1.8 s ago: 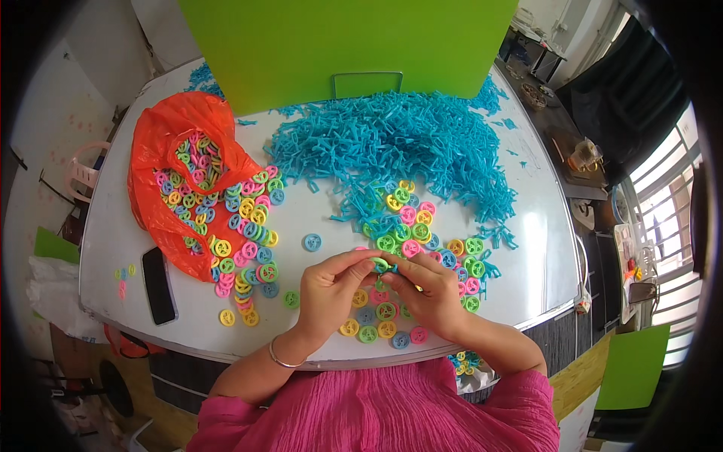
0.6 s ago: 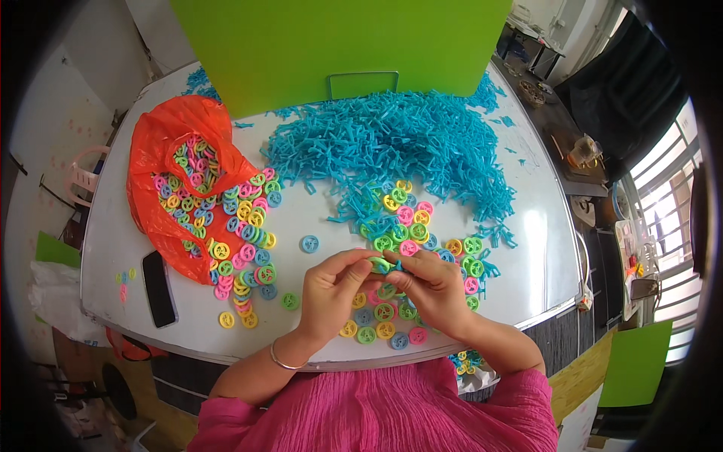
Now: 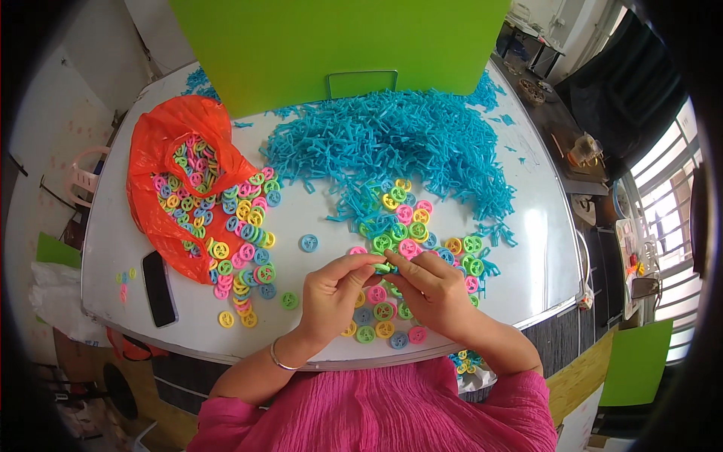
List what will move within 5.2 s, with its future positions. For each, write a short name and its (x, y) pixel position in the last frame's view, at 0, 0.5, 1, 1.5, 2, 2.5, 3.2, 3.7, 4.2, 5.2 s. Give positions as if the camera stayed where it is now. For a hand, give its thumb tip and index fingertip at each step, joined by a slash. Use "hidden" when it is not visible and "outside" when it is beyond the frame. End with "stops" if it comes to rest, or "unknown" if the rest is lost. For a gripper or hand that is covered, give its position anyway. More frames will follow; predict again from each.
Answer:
green plastic wheel: (382, 268) (428, 299) hidden hidden hidden hidden hidden hidden hidden hidden
teal plastic clip: (392, 269) (443, 303) hidden hidden hidden hidden hidden hidden hidden hidden
blue plastic wheel: (307, 242) (307, 242) (324, 242) (345, 247) (360, 252) (358, 249) (361, 256) (366, 261) (371, 265) hidden
teal plastic clip: hidden hidden hidden (390, 227) (383, 265) (389, 254) (385, 260) (386, 265) (388, 265) hidden
left hand: (367, 268)/(378, 257) (314, 254)/(305, 226) (329, 247)/(315, 238) (340, 245)/(344, 236) (358, 254)/(361, 245) (354, 250)/(356, 241) (352, 257)/(352, 256) (359, 261)/(365, 250) (363, 270)/(365, 251) (384, 224)/(389, 207)
right hand: (396, 281)/(389, 253) (443, 316)/(437, 292) (451, 314)/(438, 296) (401, 238)/(399, 231) (387, 255)/(380, 248) (388, 268)/(388, 246) (379, 270)/(368, 264) (381, 274)/(378, 245) (380, 279)/(375, 248) (441, 214)/(427, 215)

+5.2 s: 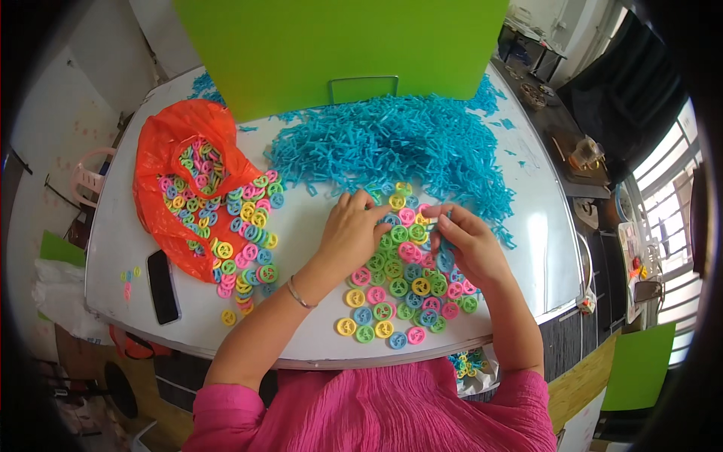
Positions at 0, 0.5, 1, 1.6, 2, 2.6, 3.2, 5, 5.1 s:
blue plastic wheel: hidden (377, 240) (383, 263) (382, 261) (386, 267) (383, 265) (381, 264) (387, 292) (386, 291)
teal plastic clip: (445, 251) (425, 263) (400, 257) (400, 253) (405, 256) hidden hidden (398, 295) (399, 294)
left hand: (385, 226)/(390, 210) (371, 235)/(374, 244) (373, 254)/(386, 265) (373, 260)/(383, 277) (378, 265)/(387, 282) (380, 268)/(377, 287) (380, 268)/(376, 283) (379, 294)/(383, 280) (378, 292)/(381, 279)
right hand: (441, 217)/(427, 217) (420, 234)/(412, 241) (397, 263)/(390, 254) (398, 255)/(396, 257) (397, 258)/(397, 260) (403, 275)/(396, 259) (401, 280)/(400, 265) (409, 300)/(405, 281) (409, 303)/(404, 280)

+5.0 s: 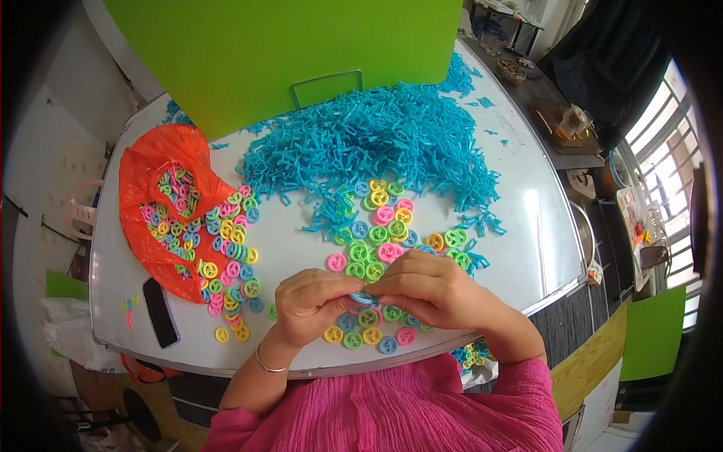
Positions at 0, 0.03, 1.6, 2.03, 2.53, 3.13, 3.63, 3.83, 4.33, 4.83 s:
blue plastic wheel: (363, 298) (361, 297) (319, 257) (329, 249) (343, 248) (350, 258) (348, 264) (351, 278) stops
teal plastic clip: hidden hidden hidden (404, 212) (366, 242) (369, 253) (365, 266) (365, 273) (356, 273) hidden
left hand: (358, 300)/(358, 287) (356, 299)/(356, 285) (315, 259)/(308, 242) (330, 258)/(324, 242) (338, 256)/(339, 244) (340, 256)/(348, 251) (335, 250)/(346, 273) (339, 256)/(353, 281) (336, 256)/(349, 286) (338, 260)/(348, 288)
right hand: (387, 304)/(378, 286) (386, 307)/(376, 286) (374, 225)/(355, 202) (395, 232)/(389, 204) (366, 253)/(355, 235) (368, 265)/(362, 249) (369, 272)/(365, 254) (367, 282)/(361, 266) (365, 282)/(348, 263) (360, 273)/(352, 266)

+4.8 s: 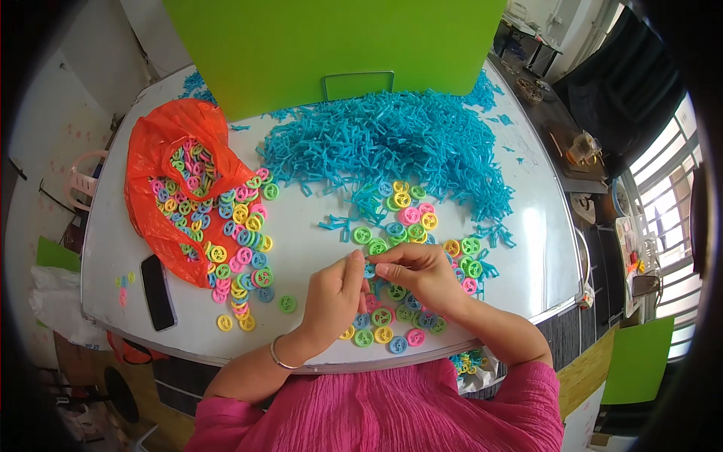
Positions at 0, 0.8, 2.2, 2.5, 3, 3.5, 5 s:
blue plastic wheel: (368, 270) (375, 272) (381, 287) (359, 267) (398, 255) (434, 242) (384, 258)
teal plastic clip: hidden hidden hidden (380, 276) (413, 245) (444, 214) (400, 261)
left hand: (360, 256)/(365, 286) (370, 258)/(364, 281) (375, 290)/(382, 273) (359, 275)/(352, 255) (361, 252)/(373, 254) (393, 270)/(402, 256) (370, 265)/(371, 256)
right hand: (380, 271)/(372, 264) (388, 281)/(384, 268) (401, 289)/(397, 274) (420, 263)/(412, 243) (406, 283)/(388, 284) (441, 223)/(437, 190) (399, 275)/(395, 243)

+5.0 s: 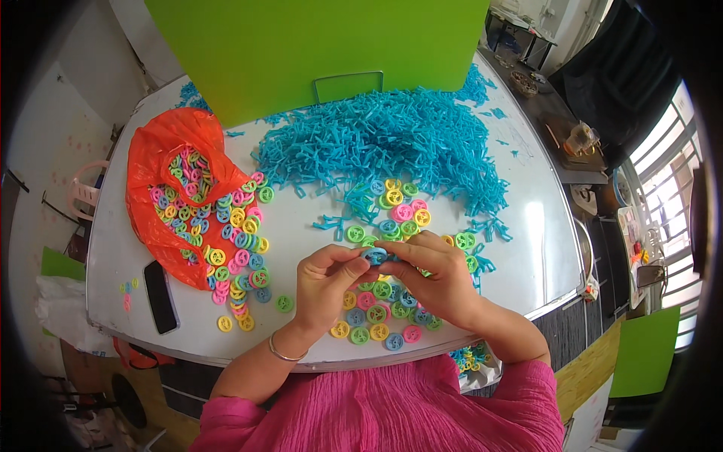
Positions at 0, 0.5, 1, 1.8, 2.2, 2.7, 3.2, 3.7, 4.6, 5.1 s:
blue plastic wheel: (374, 255) (374, 253) (427, 332) hidden hidden hidden hidden hidden hidden hidden
teal plastic clip: (390, 258) (390, 256) (442, 327) hidden hidden hidden hidden hidden hidden hidden
green plastic wheel: hidden hidden hidden hidden hidden (368, 242) (371, 256) (375, 256) hidden hidden
teal plastic clip: hidden hidden hidden hidden (402, 238) (388, 247) (383, 260) (387, 259) hidden hidden
green plastic wheel: hidden hidden hidden hidden hidden hidden hidden hidden (351, 251) (377, 262)
teal plastic clip: hidden hidden hidden hidden hidden hidden hidden hidden (420, 236) (395, 251)
left hand: (361, 262)/(361, 253) (359, 256)/(365, 243) (273, 208)/(270, 195) (362, 266)/(371, 246) (366, 275)/(371, 254) (359, 254)/(359, 242) (358, 259)/(362, 249) (361, 262)/(364, 249) (349, 252)/(343, 241) (362, 256)/(371, 253)
right hand: (390, 272)/(383, 239) (389, 270)/(381, 237) (451, 336)/(433, 321) (379, 264)/(373, 238) (398, 247)/(391, 236) (384, 257)/(381, 245) (381, 272)/(374, 246) (388, 269)/(381, 241) (422, 238)/(408, 228) (389, 261)/(383, 256)

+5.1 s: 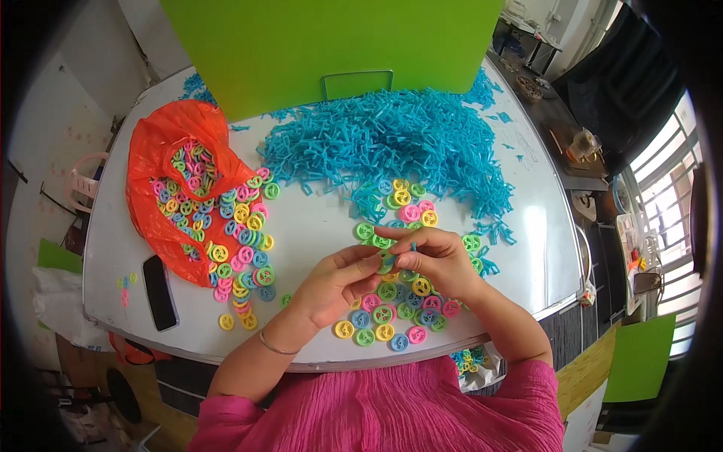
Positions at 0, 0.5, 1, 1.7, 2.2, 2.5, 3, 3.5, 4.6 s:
left hand: (371, 256)/(379, 253) (366, 258)/(374, 257) (370, 263)/(377, 266) (370, 261)/(369, 259) (373, 263)/(374, 265) (378, 270)/(375, 264) (374, 272)/(370, 260) (374, 275)/(373, 266) (375, 281)/(374, 259)
right hand: (398, 262)/(392, 256) (401, 256)/(399, 255) (393, 268)/(390, 265) (402, 261)/(396, 233) (397, 275)/(397, 264) (396, 274)/(401, 258) (394, 276)/(395, 258) (392, 285)/(400, 269) (396, 277)/(397, 263)

